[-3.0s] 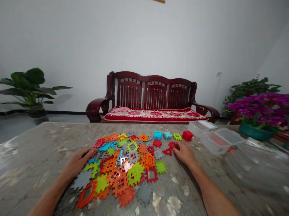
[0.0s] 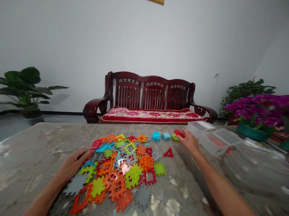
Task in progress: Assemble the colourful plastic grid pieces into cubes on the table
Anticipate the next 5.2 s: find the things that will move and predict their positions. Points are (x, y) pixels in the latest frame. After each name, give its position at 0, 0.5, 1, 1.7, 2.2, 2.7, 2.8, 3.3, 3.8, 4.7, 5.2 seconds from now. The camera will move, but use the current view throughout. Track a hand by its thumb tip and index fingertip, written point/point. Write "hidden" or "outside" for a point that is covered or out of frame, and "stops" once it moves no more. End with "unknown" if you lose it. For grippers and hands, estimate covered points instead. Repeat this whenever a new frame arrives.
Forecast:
small red square piece: (178, 133) (186, 134) stops
right hand: (178, 136)/(180, 130) (188, 133)/(192, 128) (170, 153)/(166, 149) (155, 148)/(152, 148) (164, 143)/(160, 145) (168, 141)/(164, 144) stops

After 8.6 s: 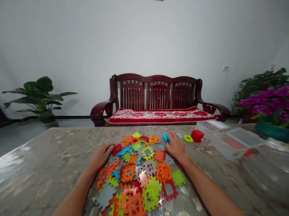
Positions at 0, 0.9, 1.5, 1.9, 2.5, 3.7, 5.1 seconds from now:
left hand: (113, 146)/(115, 146) (121, 145)/(123, 142) (116, 157)/(119, 149) stops
right hand: (170, 142)/(167, 135) (177, 154)/(172, 151) (177, 156)/(172, 152) (177, 155)/(172, 152) (177, 155)/(172, 153) (169, 160)/(166, 148) (177, 152)/(174, 149)

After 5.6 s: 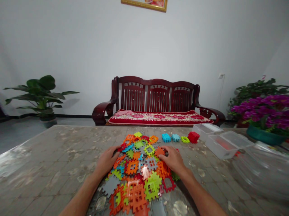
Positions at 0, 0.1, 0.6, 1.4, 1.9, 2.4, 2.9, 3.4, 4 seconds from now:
lime green square frame piece: (149, 150) (149, 150) (149, 150) (152, 149) (183, 147) (185, 149) stops
small orange square piece: (159, 152) (160, 152) (168, 152) stops
right hand: (161, 155)/(160, 148) (162, 153)/(160, 148) (168, 149)/(166, 147) (156, 155)/(151, 151) (188, 150)/(182, 145) (184, 150)/(184, 146) (185, 142)/(187, 139) (185, 142)/(184, 140) (183, 141)/(183, 141)

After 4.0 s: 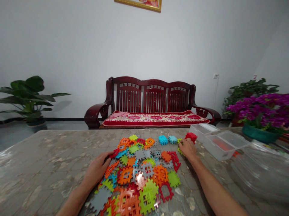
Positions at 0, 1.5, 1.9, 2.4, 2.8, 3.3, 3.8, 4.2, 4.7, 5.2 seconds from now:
right hand: (181, 143)/(181, 143) (170, 144)/(168, 134) (180, 142)/(179, 132) (178, 142)/(177, 133) (178, 143)/(175, 133) (174, 144)/(167, 133) (176, 144)/(168, 133) (174, 145)/(166, 134) (179, 143)/(177, 133) (169, 144)/(172, 132)

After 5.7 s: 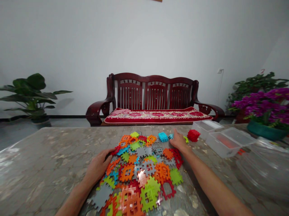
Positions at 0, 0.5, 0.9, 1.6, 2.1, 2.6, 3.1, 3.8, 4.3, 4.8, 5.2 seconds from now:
lime green square frame piece: (185, 148) (185, 148) (185, 148) (185, 148) (185, 148) (185, 148) (186, 149) (183, 137) stops
right hand: (172, 140)/(173, 129) (171, 140)/(173, 130) (176, 137)/(177, 130) (188, 143)/(186, 139) (182, 140)/(185, 135) (184, 143)/(187, 138) (190, 152)/(188, 144) (185, 139)/(187, 133) (182, 142)/(187, 133) (183, 141)/(186, 135) (173, 146)/(170, 145)

